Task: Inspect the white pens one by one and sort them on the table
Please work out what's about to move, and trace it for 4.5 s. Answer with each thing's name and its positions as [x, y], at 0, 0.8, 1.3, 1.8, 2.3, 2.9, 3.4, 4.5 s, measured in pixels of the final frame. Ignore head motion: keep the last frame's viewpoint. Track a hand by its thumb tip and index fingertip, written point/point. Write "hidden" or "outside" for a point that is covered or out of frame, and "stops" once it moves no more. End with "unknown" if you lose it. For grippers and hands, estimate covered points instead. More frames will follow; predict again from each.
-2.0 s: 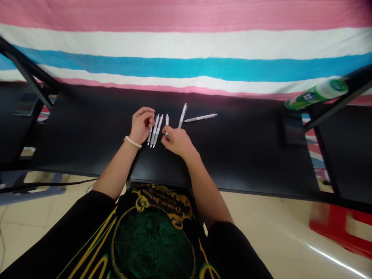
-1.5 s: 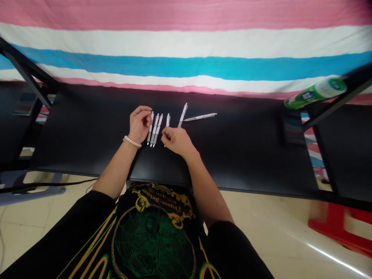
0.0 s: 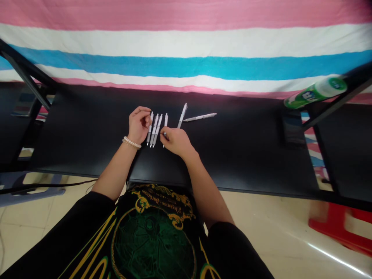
white pen with grey grip: [149, 129] [149, 129] [149, 129] [149, 129] [149, 129] [149, 129] [152, 134] [154, 136]
white pen with grey grip: [165, 129] [165, 128] [166, 127] [166, 121] [165, 128] [165, 128] [164, 128] [161, 132]
white pen with grey grip: [183, 116] [183, 116] [183, 116] [183, 116] [183, 116] [183, 116] [170, 131] [164, 132]
white pen with grey grip: [201, 117] [201, 117] [201, 117] [201, 117] [202, 117] [189, 117] [176, 127] [170, 128]
left hand: [150, 112]/[149, 113] [150, 113]/[148, 113] [150, 113]/[148, 112] [150, 110]/[151, 106] [151, 112]/[151, 111] [151, 114]/[152, 112] [163, 123]/[163, 110] [164, 119]/[162, 109]
right hand: [163, 135]/[162, 135] [162, 134]/[162, 135] [165, 138]/[164, 137] [164, 130]/[163, 129] [184, 119]/[184, 117] [188, 116]/[190, 113] [171, 129]/[171, 126] [170, 131]/[170, 126]

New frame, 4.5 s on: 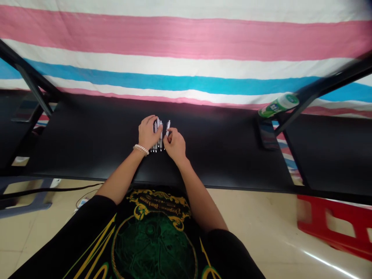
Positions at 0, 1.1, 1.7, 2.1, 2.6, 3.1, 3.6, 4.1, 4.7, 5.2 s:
white pen with grey grip: [167, 133] [167, 134] [176, 133] [156, 119] stops
left hand: [161, 125]/[159, 116] [164, 129]/[165, 126] [161, 120]/[159, 112] [152, 113]/[152, 113] [153, 113]/[152, 115] [150, 112]/[149, 113] stops
right hand: [166, 136]/[167, 131] [165, 137]/[165, 135] [173, 137]/[177, 129] [163, 123]/[160, 124] [166, 126]/[162, 123] [166, 124]/[163, 121] [165, 125]/[164, 120] [165, 125]/[164, 123] [164, 126]/[164, 120] [167, 124]/[165, 125]

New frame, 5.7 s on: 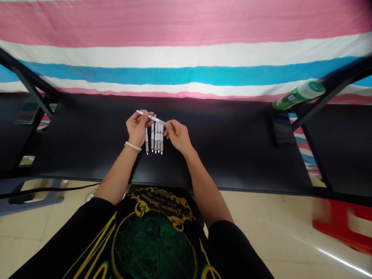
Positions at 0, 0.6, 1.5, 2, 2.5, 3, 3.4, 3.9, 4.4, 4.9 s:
white pen with grey grip: [155, 119] [155, 119] [140, 129] [143, 130] [150, 127] [164, 122] [166, 120] stops
left hand: [147, 110]/[147, 112] [148, 111]/[147, 111] [121, 109]/[130, 122] [125, 111]/[133, 121] [127, 108]/[145, 114] [135, 109]/[139, 107] [144, 113]/[142, 112] [142, 111]/[140, 113] stops
right hand: [165, 125]/[163, 125] [165, 123]/[163, 130] [163, 125]/[163, 129] [158, 133]/[158, 128] [156, 138]/[154, 136] [165, 132]/[163, 131] [164, 131]/[163, 125] [155, 140]/[155, 137] [157, 135]/[156, 133] [158, 137]/[152, 134]

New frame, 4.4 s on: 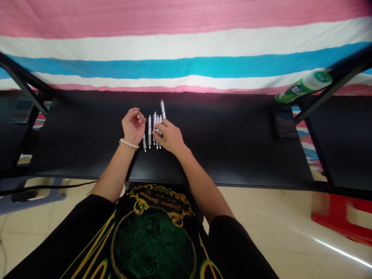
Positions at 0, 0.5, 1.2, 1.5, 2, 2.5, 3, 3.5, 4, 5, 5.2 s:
white pen with grey grip: [160, 131] [159, 131] [166, 128] [168, 127] [176, 124] [169, 120] [154, 126] [152, 118] [150, 116] [148, 115] [146, 115]
white pen with grey grip: [164, 115] [161, 115] [167, 115] [172, 117] [184, 113] [187, 112] stops
left hand: [138, 109]/[136, 111] [138, 108]/[136, 112] [128, 106]/[127, 111] [130, 108]/[129, 112] [131, 108]/[130, 113] [137, 108]/[137, 111] [151, 113]/[151, 108] [142, 107]/[141, 105] [138, 106]/[138, 106] [138, 106]/[137, 106] [136, 105]/[135, 105]
right hand: [155, 131]/[155, 130] [156, 133]/[150, 130] [163, 126]/[161, 123] [166, 126]/[163, 124] [175, 121]/[173, 118] [168, 120]/[166, 119] [153, 128]/[154, 125] [159, 122]/[155, 122] [160, 122]/[159, 118] [162, 122]/[156, 117] [164, 122]/[156, 116]

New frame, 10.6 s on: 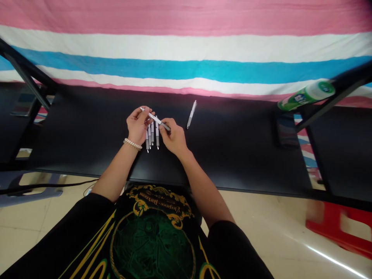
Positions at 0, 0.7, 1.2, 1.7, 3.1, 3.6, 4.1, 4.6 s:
white pen with grey grip: [156, 119] [156, 120] [156, 121] [155, 121] [157, 120] [157, 120] [139, 125] [139, 126]
left hand: [149, 107]/[147, 108] [150, 107]/[148, 108] [150, 107]/[148, 108] [150, 108]/[148, 109] [148, 107]/[147, 106] [147, 104]/[149, 107] [120, 106]/[127, 120] [120, 105]/[128, 121]
right hand: [161, 127]/[160, 123] [160, 127]/[159, 124] [159, 127]/[159, 125] [159, 127]/[158, 125] [162, 124]/[158, 130] [161, 125]/[159, 132] [178, 113]/[171, 122] [181, 111]/[176, 121]

